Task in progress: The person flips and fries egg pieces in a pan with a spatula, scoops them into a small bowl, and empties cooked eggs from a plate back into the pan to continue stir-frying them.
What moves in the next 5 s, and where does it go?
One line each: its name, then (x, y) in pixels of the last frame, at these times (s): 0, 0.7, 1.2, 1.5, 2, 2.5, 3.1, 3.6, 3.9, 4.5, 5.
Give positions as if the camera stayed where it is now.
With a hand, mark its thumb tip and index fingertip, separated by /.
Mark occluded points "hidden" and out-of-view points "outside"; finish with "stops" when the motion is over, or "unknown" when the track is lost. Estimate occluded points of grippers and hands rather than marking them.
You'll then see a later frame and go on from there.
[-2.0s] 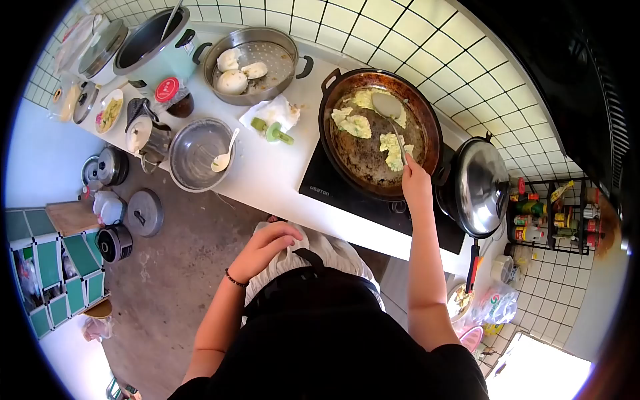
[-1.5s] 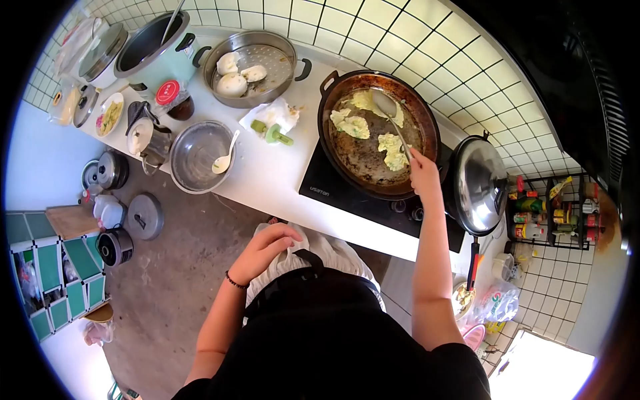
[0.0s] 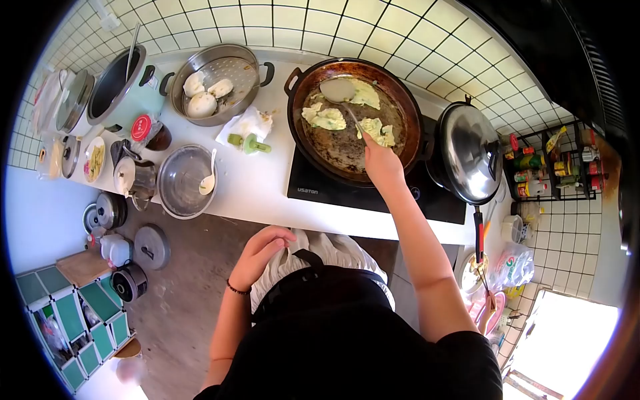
metal spatula: (349, 109) (349, 110) (381, 109) (379, 116) (381, 115) (366, 107) (364, 108) (364, 108) (364, 111) (410, 125) (430, 138)
right hand: (368, 149)/(367, 135) (370, 155)/(366, 135) (402, 144)/(400, 133) (392, 153)/(391, 139) (398, 145)/(396, 134) (380, 137)/(377, 127) (374, 147)/(373, 128) (373, 148)/(373, 128) (372, 149)/(373, 134) (440, 165)/(443, 159) (470, 171)/(467, 159)

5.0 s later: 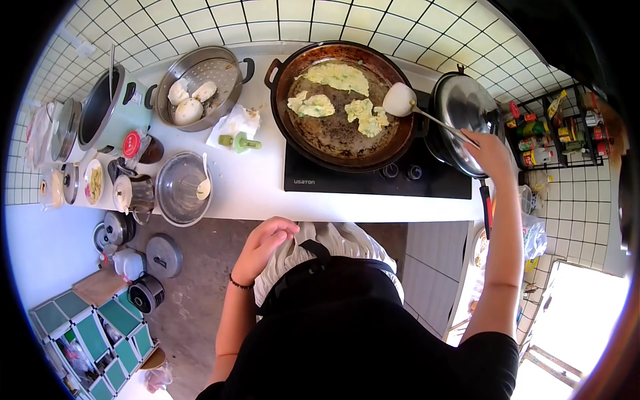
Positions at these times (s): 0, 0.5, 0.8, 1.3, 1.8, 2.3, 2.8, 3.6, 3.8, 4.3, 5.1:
metal spatula: (423, 113) (383, 122) (362, 115) (336, 99) (396, 109) (416, 122) (406, 141) (409, 102) (390, 84) (401, 75) (389, 115)
fried egg piece: (312, 105) (312, 105) (300, 100) (295, 88) (305, 95) stops
fried egg piece: (366, 117) (333, 107) (314, 91) (299, 76) hidden hidden hidden hidden hidden hidden hidden
left hand: (284, 236)/(296, 232) (286, 237)/(298, 234) (283, 238)/(295, 235) (283, 238)/(294, 235) (276, 239)/(287, 236) (282, 236)/(295, 234) (278, 236)/(290, 233) (272, 233)/(284, 230) (273, 233)/(284, 228) (263, 232)/(273, 228) (265, 237)/(276, 233)
right hand: (469, 144)/(465, 132) (440, 146)/(433, 137) (410, 147)/(405, 147) (376, 130)/(375, 126) (443, 167)/(442, 155) (469, 193)/(468, 173) (450, 194)/(450, 175) (450, 125)/(450, 120) (439, 97)/(434, 93) (447, 99)/(445, 96) (425, 152)/(423, 146)

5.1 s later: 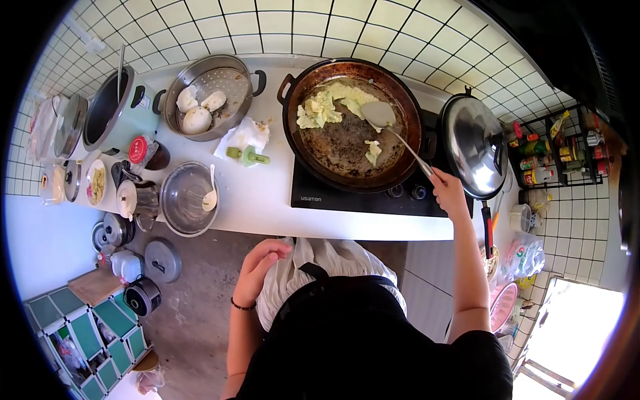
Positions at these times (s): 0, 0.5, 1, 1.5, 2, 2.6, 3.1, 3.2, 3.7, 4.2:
metal spatula: (399, 138) (372, 123) (392, 142) (402, 147) (403, 149) (404, 172) (376, 194) (381, 196) (355, 169) (354, 178)
long fried egg piece: (357, 99) (373, 110) (363, 93) (372, 97) stops
left hand: (276, 256)/(287, 252) (283, 256)/(293, 250) (282, 252)/(294, 251) (285, 253)/(297, 250) (288, 253)/(299, 252) (308, 253)/(315, 257) (365, 241)/(370, 244) (362, 236)/(366, 243) (353, 238)/(357, 237) (345, 241)/(353, 242)
right hand: (432, 176)/(431, 170) (397, 155)/(399, 145) (412, 184)/(414, 175) (422, 193)/(424, 183) (411, 188)/(414, 179) (393, 217)/(389, 225) (348, 251)/(347, 250) (354, 248)/(357, 243) (335, 240)/(332, 230) (355, 246)/(350, 249)

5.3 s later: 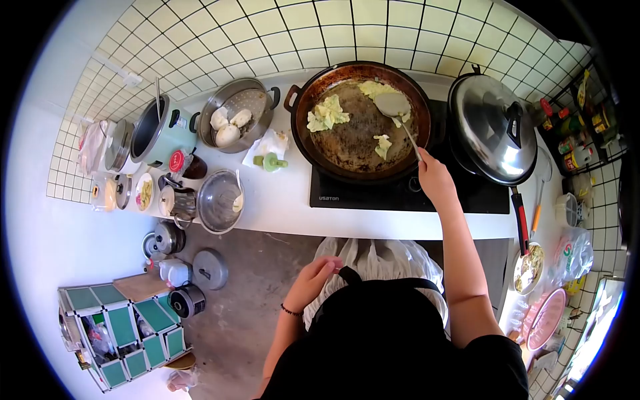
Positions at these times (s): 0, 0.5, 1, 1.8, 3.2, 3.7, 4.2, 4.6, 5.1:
left hand: (332, 263)/(340, 261) (343, 270)/(350, 267) (350, 270)/(355, 267) (347, 269)/(351, 263) unknown
right hand: (422, 162)/(421, 150) (421, 161)/(421, 148) (422, 162)/(421, 148) (433, 169)/(432, 156) (431, 178)/(428, 163) stops

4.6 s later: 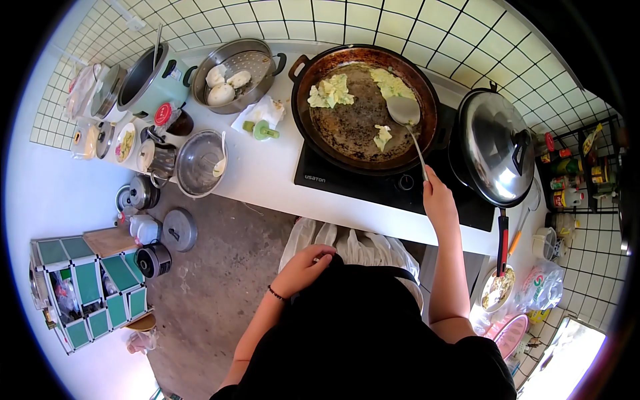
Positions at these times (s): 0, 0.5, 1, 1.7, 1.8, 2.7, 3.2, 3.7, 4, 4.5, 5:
metal spatula: (413, 137) (413, 135) (411, 133) (371, 152) (375, 164) (385, 169) (420, 289) (438, 291) (449, 224) (428, 142) (369, 90)
small white bowl: hidden hidden hidden outside outside outside (447, 392) (434, 339) (267, 298) (158, 235) (195, 133)
left hand: (330, 258)/(334, 252) (327, 255)/(332, 249) (321, 246)/(326, 242) (260, 222)/(269, 222) (261, 223)/(270, 223) (318, 276)/(324, 272) (427, 360)/(425, 352) (380, 291)/(385, 274) (240, 285)/(238, 266) (161, 242)/(147, 232) (201, 170)/(190, 149)
right hand: (428, 182)/(429, 166) (428, 182)/(428, 166) (425, 180)/(426, 165) (356, 224)/(364, 222) (357, 236)/(366, 232) (362, 240)/(384, 231) (387, 349)/(403, 332) (421, 350)/(428, 329) (451, 288)/(456, 269) (459, 180)/(460, 166) (418, 105)/(411, 100)

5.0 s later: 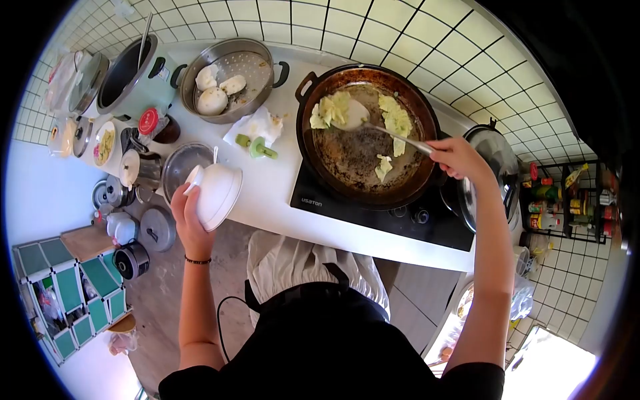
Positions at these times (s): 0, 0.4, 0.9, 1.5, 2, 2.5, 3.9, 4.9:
metal spatula: (385, 131) (375, 125) (397, 140) (433, 143) (451, 168) (437, 124) (406, 128) (438, 131)
small white bowl: (214, 196) (256, 207) (252, 195) (249, 188) (257, 191) (255, 199) (275, 147) (266, 139)
long fried egg piece: (396, 120) (396, 120) (396, 120) (396, 120) (396, 120) (386, 100) (369, 85) (299, 138)
fried egg piece: (331, 110) (327, 102) (347, 114) (346, 120) stops
left hand: (204, 208)/(194, 189) (234, 226)/(226, 201) (232, 212)/(219, 192) (220, 200)/(220, 188) (218, 196)/(226, 185) (217, 203)/(225, 190) (239, 156)/(258, 147) (251, 141)/(275, 130)
right hand: (433, 157)/(425, 147) (421, 162)/(419, 166) (457, 192)/(452, 169) (469, 198)/(473, 181) (487, 203)/(485, 201) (483, 164)/(484, 171) (447, 180)/(441, 171) (503, 202)/(499, 184)

